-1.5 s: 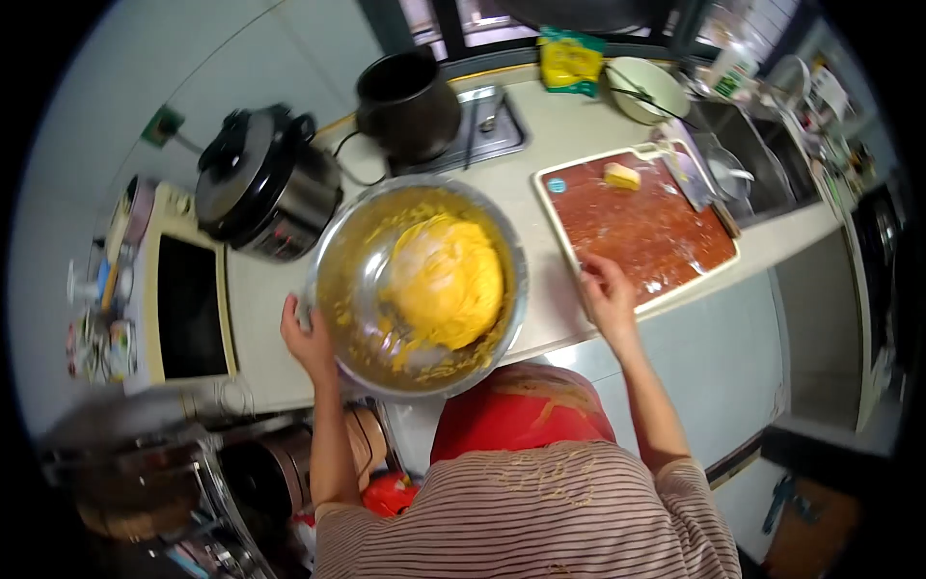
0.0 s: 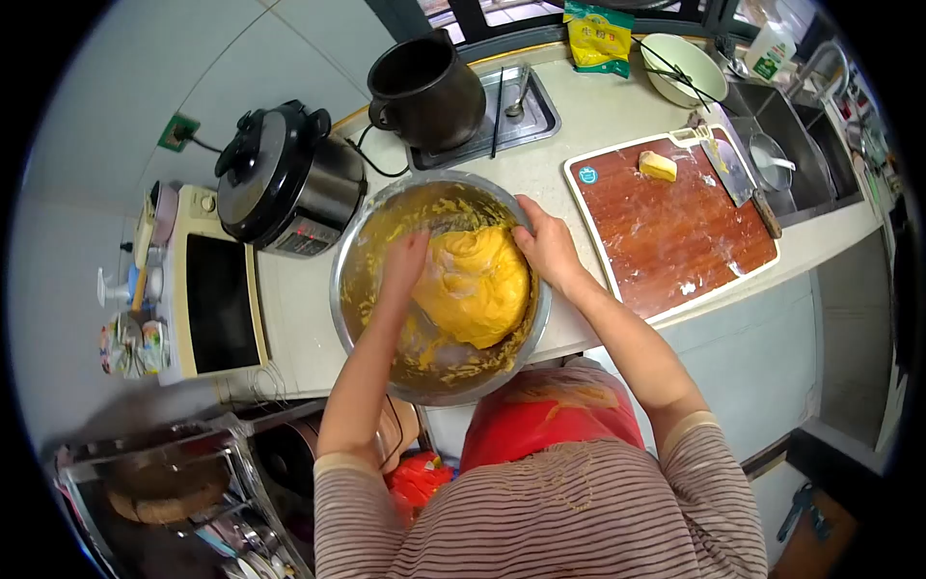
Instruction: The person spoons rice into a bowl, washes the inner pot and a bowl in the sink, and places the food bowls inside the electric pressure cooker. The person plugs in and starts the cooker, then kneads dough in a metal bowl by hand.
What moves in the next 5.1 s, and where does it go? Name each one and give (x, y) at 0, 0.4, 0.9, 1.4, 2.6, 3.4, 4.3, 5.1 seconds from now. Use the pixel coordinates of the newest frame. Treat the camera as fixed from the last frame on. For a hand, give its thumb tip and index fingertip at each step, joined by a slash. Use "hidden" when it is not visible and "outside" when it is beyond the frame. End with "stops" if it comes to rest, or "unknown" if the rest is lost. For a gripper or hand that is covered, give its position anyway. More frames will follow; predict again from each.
large metal mixing bowl: (440, 287) (438, 278) (426, 288) (434, 288) (419, 292) (422, 290) (414, 315) (457, 297)
yellow dough: (472, 285) (471, 295) (445, 308) (455, 291) (419, 301) (431, 295) (440, 322) (486, 298)
left hand: (427, 233)/(425, 238) (513, 266)/(505, 271) (411, 341)/(407, 322) (475, 306)/(461, 310) (400, 349)/(405, 326) (410, 278)/(410, 285) (467, 321)/(451, 326) (508, 226)/(505, 231)
right hand: (518, 228)/(521, 198) (534, 227)/(542, 201) (507, 230)/(512, 201) (513, 229)/(517, 210) (498, 240)/(505, 209) (499, 240)/(507, 211) (472, 250)/(472, 221) (513, 217)/(511, 185)

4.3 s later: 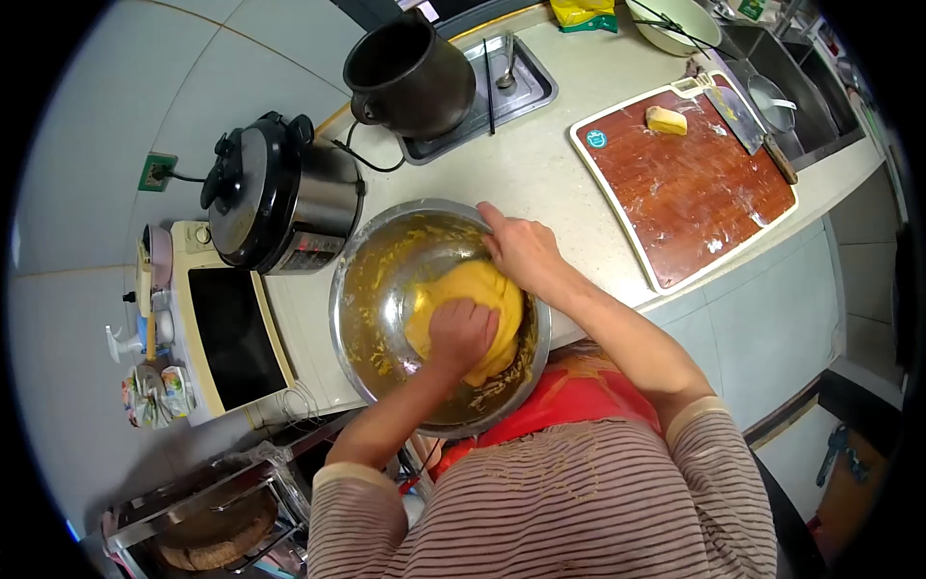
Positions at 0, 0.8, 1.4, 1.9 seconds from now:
large metal mixing bowl: (438, 317) (480, 290) (484, 285) (486, 281)
yellow dough: (466, 318) (509, 285) (505, 299) (500, 290)
left hand: (495, 313)/(478, 321) (522, 205)/(518, 211) (529, 287)/(513, 298) (491, 327)/(488, 325)
right hand: (489, 239)/(484, 207) (526, 196)/(519, 163) (526, 182)/(512, 152) (522, 313)/(528, 312)

